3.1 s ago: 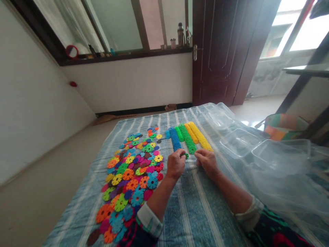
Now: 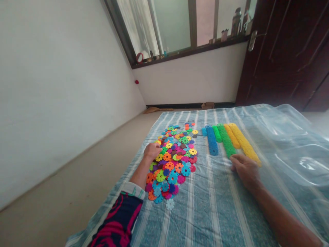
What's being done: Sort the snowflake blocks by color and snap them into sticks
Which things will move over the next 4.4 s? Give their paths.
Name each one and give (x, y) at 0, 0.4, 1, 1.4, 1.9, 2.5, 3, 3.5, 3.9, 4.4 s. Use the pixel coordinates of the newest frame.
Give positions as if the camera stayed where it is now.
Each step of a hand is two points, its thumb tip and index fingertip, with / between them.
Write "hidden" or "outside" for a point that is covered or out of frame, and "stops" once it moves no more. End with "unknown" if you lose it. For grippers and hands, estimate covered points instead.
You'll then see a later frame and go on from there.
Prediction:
green snowflake block: (163, 150) (163, 150) (163, 149) (165, 149) (228, 159) (234, 153) (237, 155) (233, 155) stops
right hand: (231, 158)/(230, 159) (231, 155)/(230, 157) (236, 151)/(235, 153) (236, 153)/(234, 154) (241, 150)/(239, 153) (243, 149)/(241, 153) (240, 151)/(240, 156) (238, 151)/(237, 157) (236, 152)/(235, 157) (235, 152)/(234, 158)

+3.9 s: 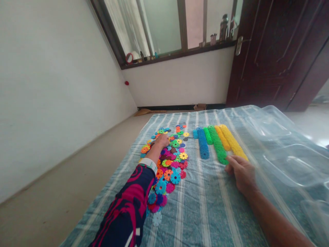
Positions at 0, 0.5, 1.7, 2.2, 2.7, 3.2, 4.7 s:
small yellow snowflake block: hidden hidden (204, 157) (210, 163) (231, 145) (229, 146) hidden
left hand: (167, 144)/(169, 142) (167, 142)/(167, 142) (202, 154)/(202, 159) (210, 162)/(211, 166) (195, 150)/(197, 152) (182, 144)/(184, 144) (153, 146)/(154, 145)
right hand: (226, 156)/(226, 162) (226, 156)/(225, 162) (215, 162)/(212, 161) (210, 163)/(209, 164) (232, 144)/(228, 145) (230, 144)/(227, 145) (169, 140)/(169, 142)

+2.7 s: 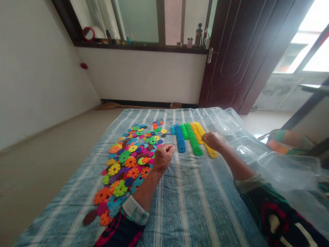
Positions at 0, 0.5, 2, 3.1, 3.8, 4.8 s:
left hand: (173, 148)/(175, 150) (160, 142)/(163, 143) (127, 147)/(127, 145) (128, 143)/(126, 143) (129, 143)/(128, 143) (124, 147)/(124, 146)
right hand: (204, 140)/(201, 141) (203, 140)/(200, 141) (145, 139)/(146, 141) (200, 140)/(199, 142) (200, 146)/(199, 143) (153, 139)/(154, 141)

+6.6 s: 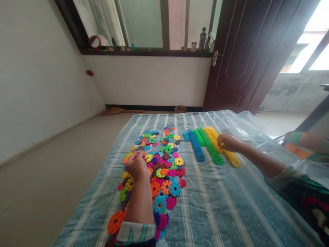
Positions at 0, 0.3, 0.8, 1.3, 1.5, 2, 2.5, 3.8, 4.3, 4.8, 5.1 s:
small yellow snowflake block: hidden hidden hidden (148, 151) (152, 148) (192, 139) (223, 149) hidden hidden hidden hidden
small yellow snowflake block: hidden hidden hidden hidden hidden hidden hidden hidden hidden (139, 151) (161, 141)
left hand: (143, 153)/(141, 151) (142, 154)/(140, 153) (136, 158)/(135, 155) (138, 157)/(136, 155) (139, 157)/(137, 154) (140, 154)/(137, 152) (142, 152)/(139, 150) (136, 158)/(133, 156) stops
right hand: (221, 147)/(218, 146) (208, 143)/(205, 144) (140, 149)/(142, 148) (147, 148)/(150, 147) (154, 146)/(155, 148) (194, 137)/(195, 140) (221, 146)/(222, 149) (136, 148)/(136, 148) (137, 148)/(137, 146) (139, 147)/(139, 147) (161, 138)/(161, 139)

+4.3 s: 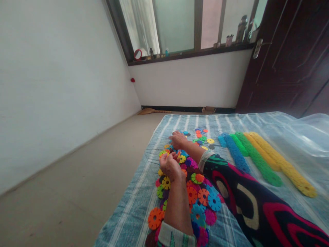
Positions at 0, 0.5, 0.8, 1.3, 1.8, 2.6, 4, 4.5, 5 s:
small yellow snowflake block: hidden (172, 146) (195, 140) (278, 154) (275, 161) hidden hidden hidden hidden
small yellow snowflake block: hidden hidden hidden hidden hidden hidden (185, 149) (187, 148) (245, 149)
left hand: (172, 154)/(167, 153) (172, 154)/(167, 152) (173, 153)/(167, 151) (174, 150)/(169, 148) (173, 151)/(168, 149) (167, 154)/(161, 152) (177, 150)/(174, 147) (186, 147)/(183, 145) (192, 146)/(190, 145)
right hand: (170, 143)/(170, 142) (173, 143)/(172, 143) (195, 136)/(194, 137) (271, 154)/(272, 158) (271, 158)/(273, 163) (231, 159)/(233, 164) (186, 150)/(187, 153) (187, 147)/(187, 147) (246, 148)/(243, 150)

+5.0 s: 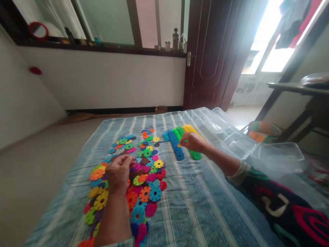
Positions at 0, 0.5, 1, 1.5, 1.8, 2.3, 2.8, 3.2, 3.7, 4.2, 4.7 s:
small yellow snowflake block: (180, 145) (202, 145) (201, 147) hidden hidden hidden hidden hidden hidden hidden hidden
left hand: (132, 157)/(131, 156) (132, 157)/(131, 157) (132, 158)/(131, 157) (131, 159)/(130, 158) (126, 160)/(127, 160) (125, 154)/(125, 153) (136, 162)/(136, 160) (86, 212)/(89, 208) (89, 211)/(90, 208) (93, 208)/(95, 207) (96, 207)/(98, 205)
right hand: (180, 144)/(179, 146) (201, 147)/(199, 148) (200, 149)/(198, 147) (197, 150)/(196, 151) (179, 175)/(182, 179) (176, 183)/(177, 189) (177, 181)/(177, 186) (191, 180)/(187, 182) (196, 161)/(198, 153) (193, 158)/(197, 152) (192, 156)/(196, 154)

